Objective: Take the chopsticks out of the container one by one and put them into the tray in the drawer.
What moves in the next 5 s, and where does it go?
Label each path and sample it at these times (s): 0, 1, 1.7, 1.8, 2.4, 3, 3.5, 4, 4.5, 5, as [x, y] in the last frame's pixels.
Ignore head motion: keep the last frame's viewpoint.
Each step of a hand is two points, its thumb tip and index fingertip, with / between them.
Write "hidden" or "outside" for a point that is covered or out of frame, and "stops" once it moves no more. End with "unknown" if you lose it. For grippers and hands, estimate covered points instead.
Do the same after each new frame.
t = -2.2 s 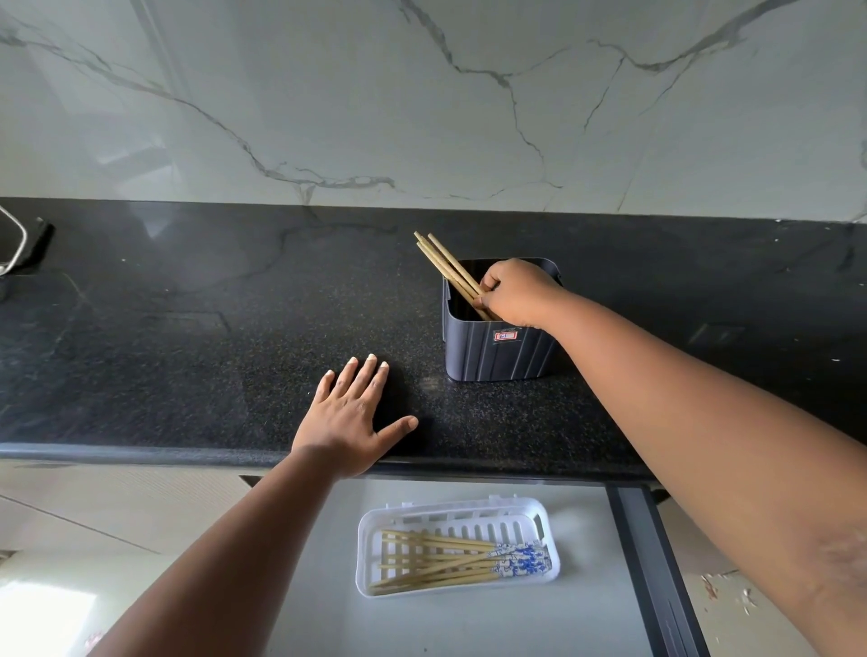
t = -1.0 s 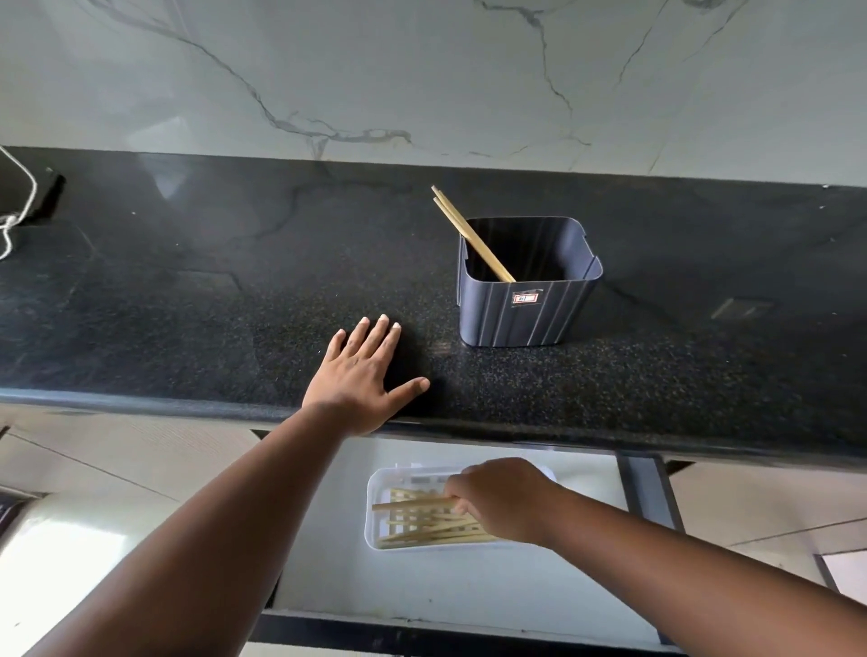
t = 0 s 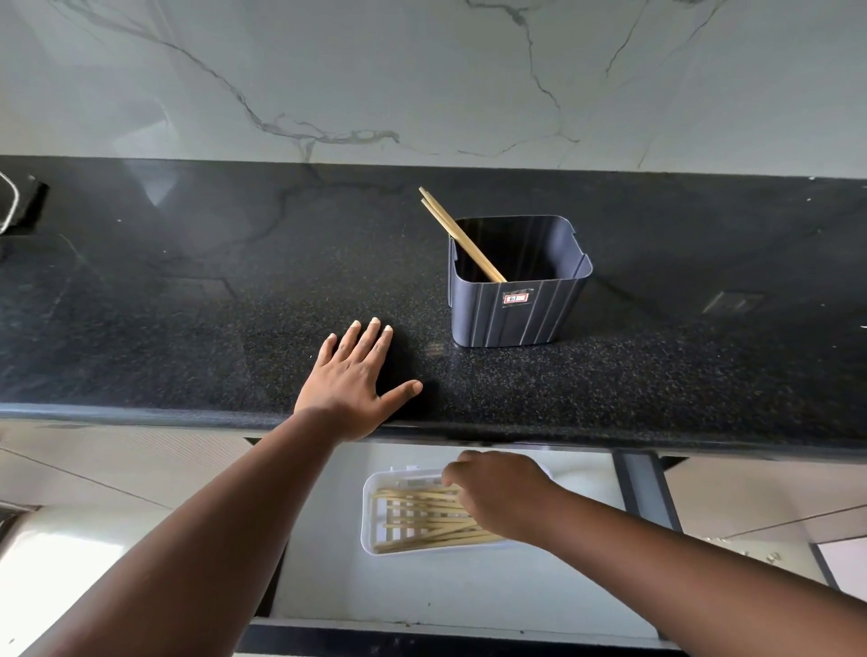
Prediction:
pair of bamboo chopsticks: [467, 245] [455, 234] [455, 236] [458, 235] [505, 103] [439, 494] [442, 528] hidden hidden hidden
right hand: [466, 484]/[442, 479] [468, 266]/[480, 274] [464, 272]/[480, 273] [465, 272]/[478, 268] [483, 126]/[487, 112] [454, 505]/[455, 505] [488, 514]/[470, 517] [475, 503]/[468, 493] [486, 243]/[480, 244] [482, 256]/[493, 264]

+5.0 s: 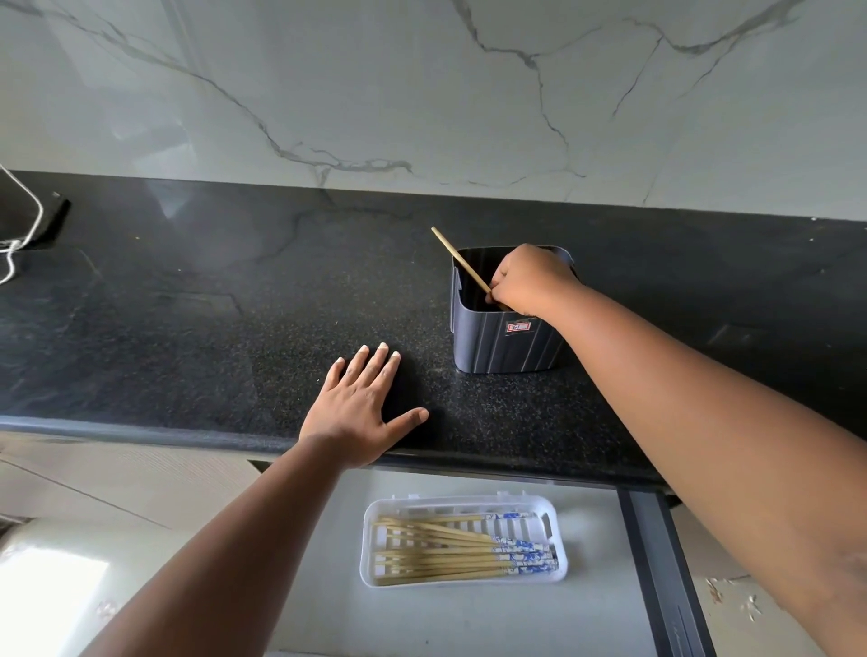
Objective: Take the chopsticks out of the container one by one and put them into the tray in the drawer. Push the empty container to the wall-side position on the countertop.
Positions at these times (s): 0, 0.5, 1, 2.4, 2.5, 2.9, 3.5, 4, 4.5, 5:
kitchen drawer with black handle: [463, 596] [463, 596] [463, 596] [463, 596] [463, 596] [463, 596] [473, 610] [473, 542] [475, 510] [473, 497]
single bamboo chopstick: [470, 270] [478, 176] [446, 519] [443, 525] [443, 524] [449, 529] hidden hidden hidden hidden
left hand: [423, 409]/[395, 347] [424, 408]/[396, 347] [422, 411]/[394, 349] [422, 410]/[394, 351] [421, 410]/[394, 351] [419, 416]/[395, 357] [400, 651]/[378, 550] [417, 534]/[382, 444] [419, 491]/[385, 429] [416, 468]/[387, 427]
right hand: [491, 287]/[502, 295] [476, 209]/[480, 210] [464, 518]/[459, 516] [484, 535]/[470, 538] [486, 535]/[477, 541] [483, 648]/[481, 586] outside/[542, 598] [517, 561]/[538, 469] [514, 507]/[535, 442] [524, 484]/[534, 442]

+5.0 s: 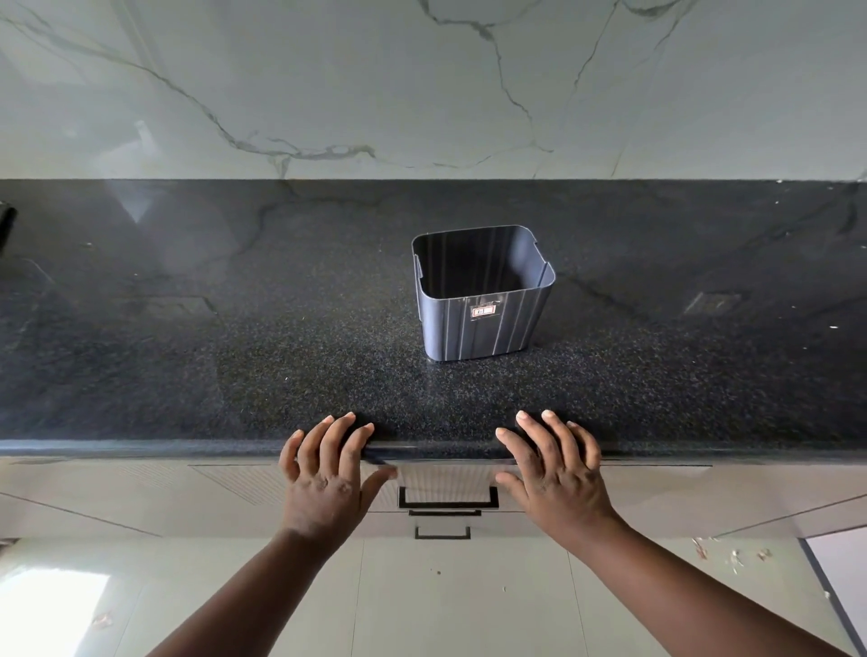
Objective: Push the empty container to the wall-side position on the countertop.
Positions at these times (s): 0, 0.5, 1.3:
dark gray ribbed plastic container: [481, 297] [481, 297] [482, 218]
left hand: [391, 459]/[359, 421] [386, 315]/[378, 291] [442, 149]/[449, 174]
right hand: [501, 466]/[507, 424] [576, 272]/[564, 281] [534, 161]/[528, 183]

